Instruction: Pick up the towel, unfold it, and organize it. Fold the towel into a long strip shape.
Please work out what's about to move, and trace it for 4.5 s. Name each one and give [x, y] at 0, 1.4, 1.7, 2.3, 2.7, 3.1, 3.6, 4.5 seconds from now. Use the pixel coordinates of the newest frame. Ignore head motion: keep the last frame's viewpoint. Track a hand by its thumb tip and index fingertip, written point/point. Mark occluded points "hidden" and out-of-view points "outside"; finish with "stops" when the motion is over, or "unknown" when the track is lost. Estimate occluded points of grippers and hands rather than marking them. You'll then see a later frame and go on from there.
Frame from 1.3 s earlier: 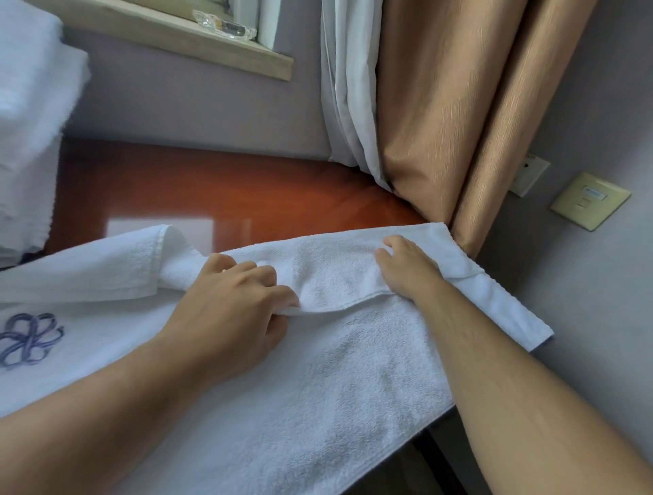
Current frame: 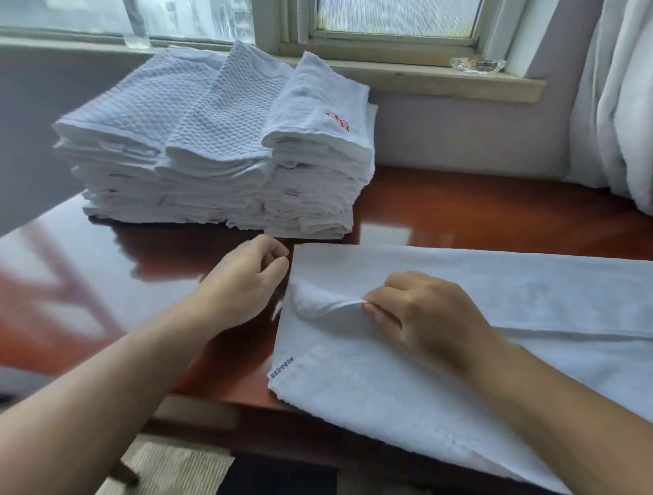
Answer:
white towel with blue flower logo: [551, 352] [589, 374] [560, 345] [528, 292] [497, 298] [533, 303] [523, 303] [481, 298]
left hand: [286, 258]/[289, 259] [348, 374]/[328, 364] [328, 264]/[310, 267] [311, 243]/[304, 227] [541, 287]/[528, 257] [612, 291]/[598, 294] [604, 248]/[590, 256] [502, 249]/[495, 246]
right hand: [365, 298]/[370, 304] [371, 478]/[401, 424] [463, 311]/[511, 321] [428, 260]/[447, 261] [607, 321]/[615, 297] outside outside [649, 269]/outside

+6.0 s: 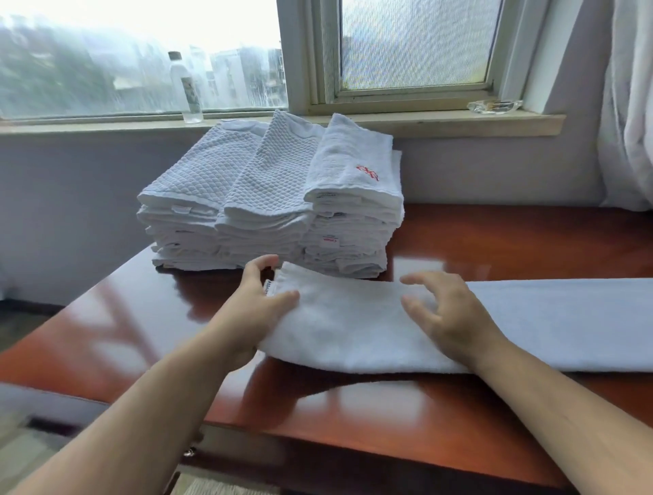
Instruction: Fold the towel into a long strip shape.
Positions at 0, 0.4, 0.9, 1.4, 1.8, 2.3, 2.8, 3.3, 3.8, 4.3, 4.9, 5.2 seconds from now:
white towel with blue flower logo: [510, 327] [554, 317] [617, 331] outside outside outside [645, 331] [525, 335] [481, 336] [469, 322] [460, 322] [386, 309]
left hand: [297, 294]/[279, 258] [396, 241]/[387, 199] [634, 244]/[619, 230] [628, 283]/[634, 269] [649, 299]/[645, 299] [642, 327]/[645, 299] [611, 328]/[625, 303] [439, 309]/[446, 278] [409, 284]/[378, 274] [401, 272]/[394, 278] [394, 268]/[390, 262] [342, 245]/[339, 229]
right hand: [403, 296]/[397, 285] [449, 251]/[428, 286] outside/[618, 302] outside outside outside outside [522, 335]/[523, 300] [467, 325]/[472, 295] [463, 285]/[463, 276] [432, 297]/[423, 281] [374, 272]/[360, 266]

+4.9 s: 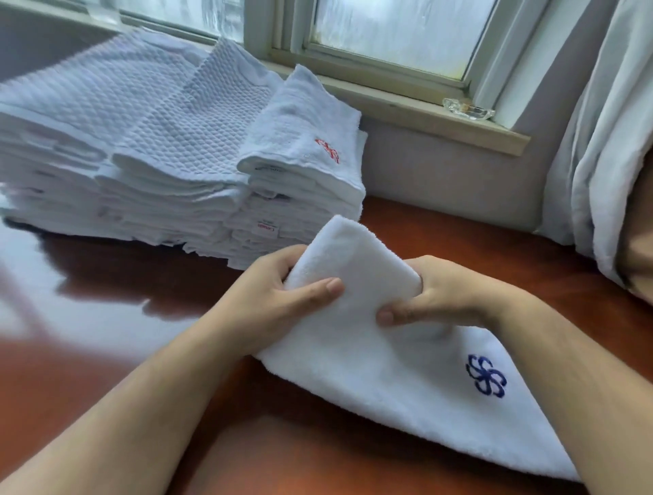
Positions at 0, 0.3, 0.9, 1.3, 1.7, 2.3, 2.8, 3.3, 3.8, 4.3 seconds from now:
white towel with blue flower logo: [408, 362] [324, 344] [157, 118] outside [126, 94] [114, 84] stops
left hand: [342, 285]/[337, 273] [278, 247]/[278, 222] [134, 213]/[164, 195] [10, 11]/[33, 9] [72, 82]/[81, 96] [44, 23]/outside [105, 87]/[81, 50] [98, 78]/[82, 50] [119, 95]/[85, 56] [120, 92]/[95, 52]
right hand: [378, 321]/[370, 296] [316, 286]/[299, 272] outside outside [191, 37]/[196, 57] [188, 10]/outside [154, 50]/[181, 44] [154, 49]/[183, 45] [153, 48]/[182, 42] [210, 57]/[218, 35]

